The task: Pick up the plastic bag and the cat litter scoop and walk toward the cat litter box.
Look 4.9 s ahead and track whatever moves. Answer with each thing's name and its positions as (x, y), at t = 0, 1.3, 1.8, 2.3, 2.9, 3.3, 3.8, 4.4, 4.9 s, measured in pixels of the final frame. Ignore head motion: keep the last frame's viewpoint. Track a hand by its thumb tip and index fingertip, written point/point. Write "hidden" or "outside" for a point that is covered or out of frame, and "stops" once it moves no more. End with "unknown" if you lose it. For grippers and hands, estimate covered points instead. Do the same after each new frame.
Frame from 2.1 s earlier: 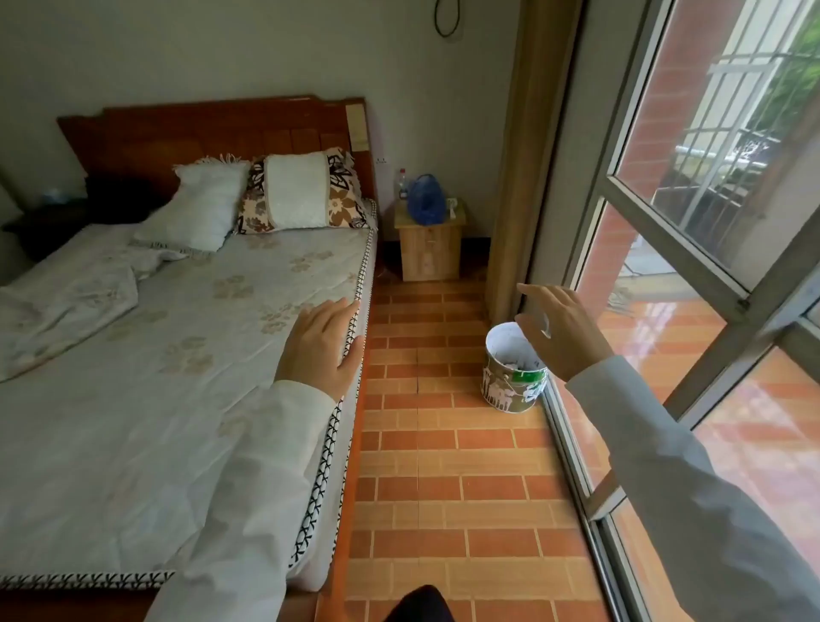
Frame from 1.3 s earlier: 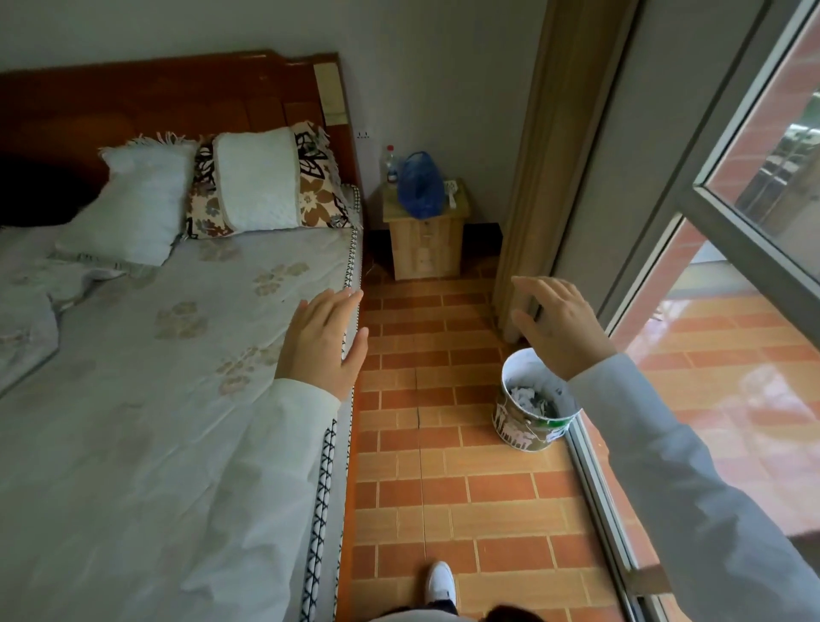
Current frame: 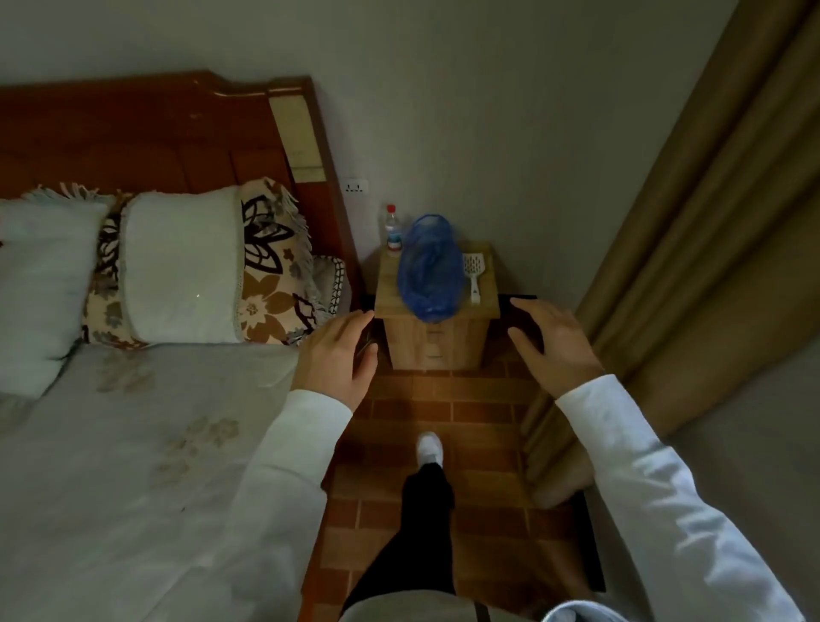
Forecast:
blue plastic bag: (430, 268) (430, 268) (429, 267) (427, 265) (407, 237) (389, 220) (387, 225) (373, 331) (344, 617)
white slotted litter scoop: (474, 272) (474, 272) (471, 269) (477, 268) (451, 216) (421, 198) (380, 217) (320, 331) (248, 605)
left hand: (370, 345)/(366, 313) (416, 244)/(408, 249) unknown
right hand: (511, 329)/(514, 301) (479, 215)/(483, 216) (467, 268)/(472, 267) (474, 266)/(483, 264) (455, 213)/(457, 215) (428, 195)/(430, 197) (400, 212)/(400, 212) (352, 314)/(348, 312) (293, 559)/(291, 549)

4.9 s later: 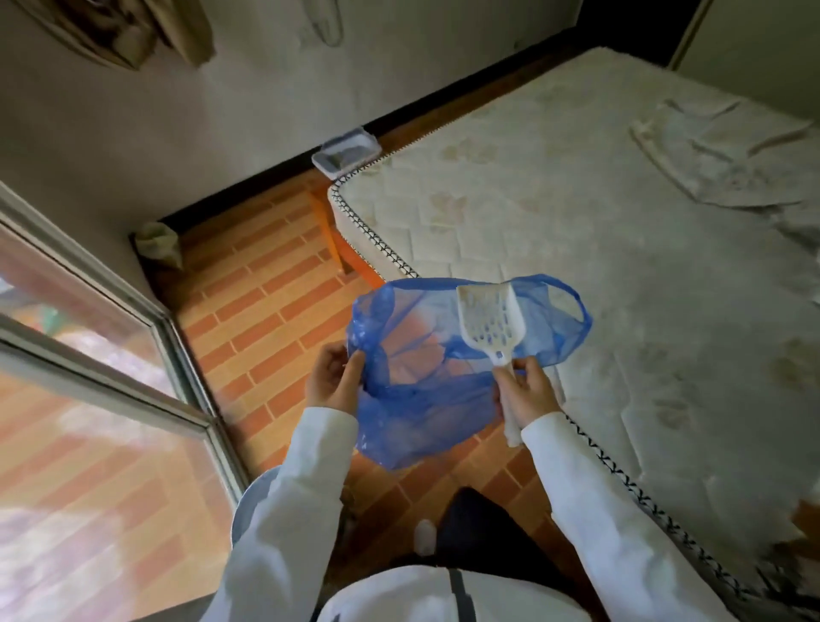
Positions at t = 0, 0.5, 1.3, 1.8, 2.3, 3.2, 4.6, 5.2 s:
blue plastic bag: (439, 363) (331, 234) (222, 107) (174, 45) (187, 17) outside (281, 13) (285, 59)
white slotted litter scoop: (495, 336) (383, 213) (258, 107) (221, 60) (228, 23) outside (292, 13) (288, 55)
left hand: (358, 356)/(357, 353) (273, 236)/(272, 231) (180, 109)/(179, 103) (141, 46)/(136, 35) (162, 13)/(159, 7) outside (267, 26)/(264, 15) (282, 75)/(280, 67)
right hand: (496, 367)/(504, 372) (386, 228)/(392, 229) (261, 113)/(269, 117) (220, 62)/(227, 69) (227, 29)/(227, 24) outside (298, 10)/(301, 10) (297, 54)/(297, 50)

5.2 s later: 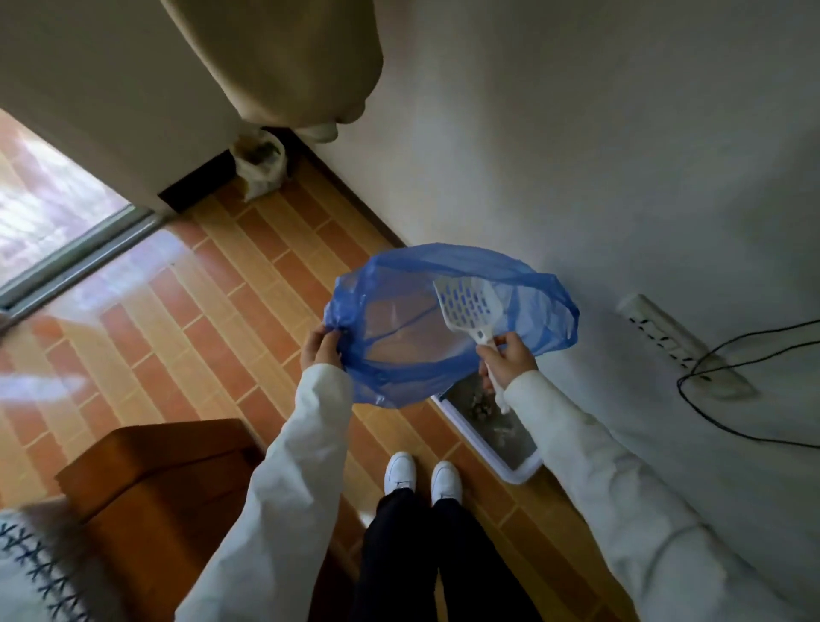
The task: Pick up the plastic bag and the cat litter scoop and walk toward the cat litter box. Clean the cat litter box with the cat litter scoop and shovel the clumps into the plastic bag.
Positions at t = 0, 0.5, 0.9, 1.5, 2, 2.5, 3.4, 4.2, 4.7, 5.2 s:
blue plastic bag: (436, 321) (415, 331) (415, 333) (418, 336) (412, 345) stops
white slotted litter scoop: (475, 319) (434, 332) (423, 330) (442, 353) (503, 408) (490, 431) (510, 421) (508, 408) (503, 407) (488, 388)
left hand: (336, 337)/(335, 331) (349, 356)/(351, 346) (370, 355)/(371, 348) (387, 374)/(374, 357) (434, 387)/(438, 377) (445, 397)/(451, 383) (446, 399)/(453, 390) (441, 399)/(447, 393) (441, 400)/(445, 397) (427, 386)/(426, 368)
right hand: (482, 349)/(489, 349) (438, 350)/(443, 347) (428, 344)/(431, 342) (448, 367)/(452, 364) (506, 419)/(509, 423) (495, 437)/(500, 440) (515, 433)/(519, 438) (510, 424)/(513, 430) (508, 421)/(511, 428) (492, 402)/(493, 406)

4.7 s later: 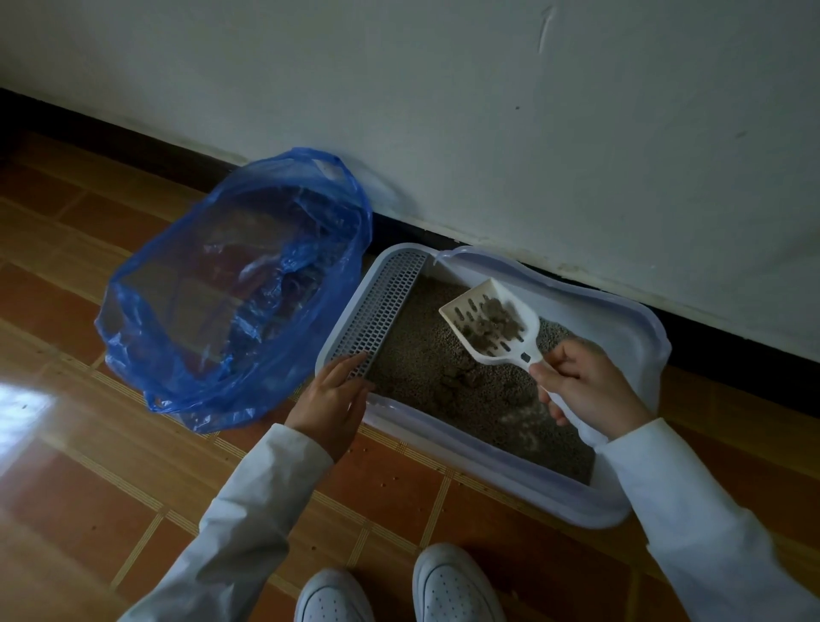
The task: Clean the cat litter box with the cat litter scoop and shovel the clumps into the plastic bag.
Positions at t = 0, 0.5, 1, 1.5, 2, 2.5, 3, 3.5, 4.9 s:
white slotted litter scoop: (505, 335) (449, 304) (313, 265) (289, 279) (381, 277) (533, 408) (470, 400) (486, 351) (475, 318)
left hand: (363, 390)/(374, 383) (317, 373)/(300, 331) (277, 382)/(281, 347) (298, 384)/(300, 354) (315, 369)/(314, 334) (348, 385)/(365, 350) (349, 391)/(366, 357) (346, 393)/(366, 359) (337, 380)/(355, 357)
right hand: (531, 363)/(545, 373) (473, 331)/(480, 338) (341, 289)/(348, 284) (327, 303)/(310, 266) (410, 303)/(412, 302) (558, 409)/(567, 417) (495, 408)/(499, 413) (520, 379)/(518, 384) (505, 357)/(503, 363)

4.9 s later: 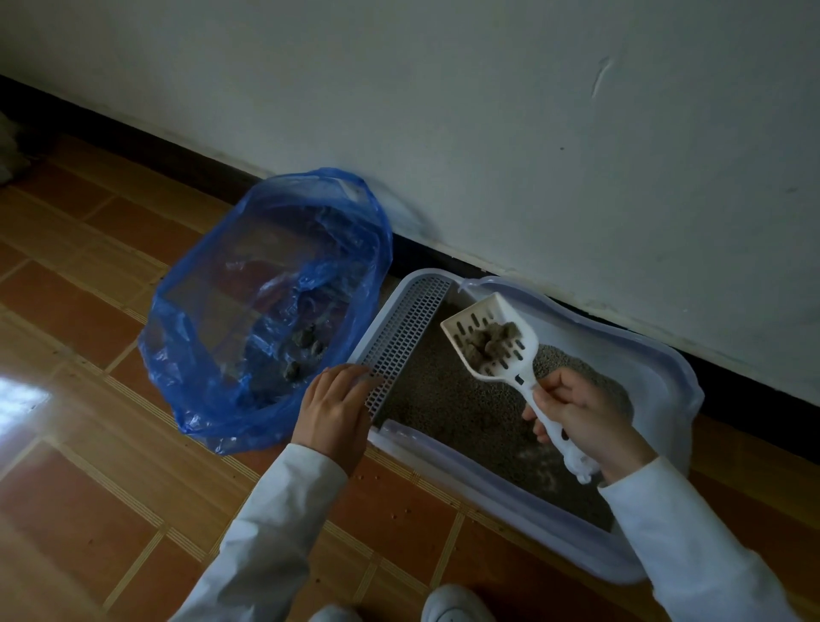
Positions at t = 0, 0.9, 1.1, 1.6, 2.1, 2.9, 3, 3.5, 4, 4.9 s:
white slotted litter scoop: (502, 351) (325, 303) (314, 302) (327, 279) (539, 375) (563, 438) (535, 442) (502, 417) (519, 378) (470, 335)
left hand: (359, 405)/(377, 382) (324, 397)/(321, 370) (324, 396)/(323, 371) (333, 394)/(329, 356) (380, 389)/(390, 358) (398, 394)/(406, 375) (398, 393)/(404, 376) (394, 394)/(402, 376) (393, 396)/(402, 376) (357, 394)/(360, 365)
right hand: (533, 394)/(530, 400) (355, 322)/(356, 303) (349, 328)/(339, 291) (365, 304)/(363, 283) (565, 389)/(571, 406) (595, 439)/(604, 452) (569, 444)/(576, 457) (542, 436)/(544, 444) (558, 407)/(558, 413) (505, 363)/(503, 369)

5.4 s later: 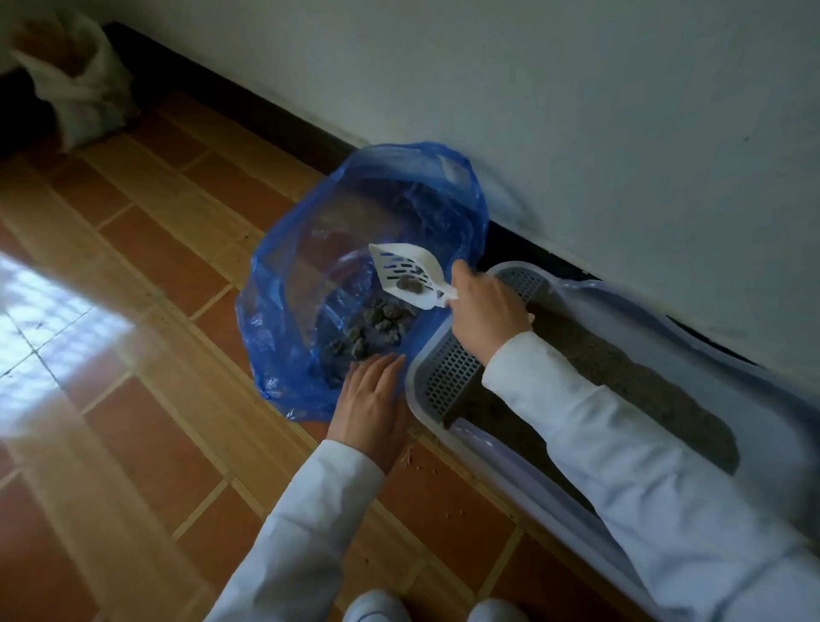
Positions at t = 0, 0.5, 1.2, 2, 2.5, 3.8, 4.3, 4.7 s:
white slotted litter scoop: (420, 280) (441, 264) (561, 450) (539, 403) (604, 381) (440, 277) (649, 366) (700, 491)
left hand: (404, 390)/(402, 354) (418, 392)/(421, 353) (450, 394)/(466, 357) (436, 398)/(458, 365) (445, 393)/(468, 361) (413, 388)/(420, 352) (473, 386)/(491, 351) (477, 390)/(496, 361)
right hand: (455, 305)/(454, 277) (482, 293)/(481, 283) (603, 461)/(609, 470) (577, 428)/(580, 435) (649, 420)/(646, 430) (475, 303)/(478, 294) (695, 410)/(690, 418) (742, 506)/(749, 525)

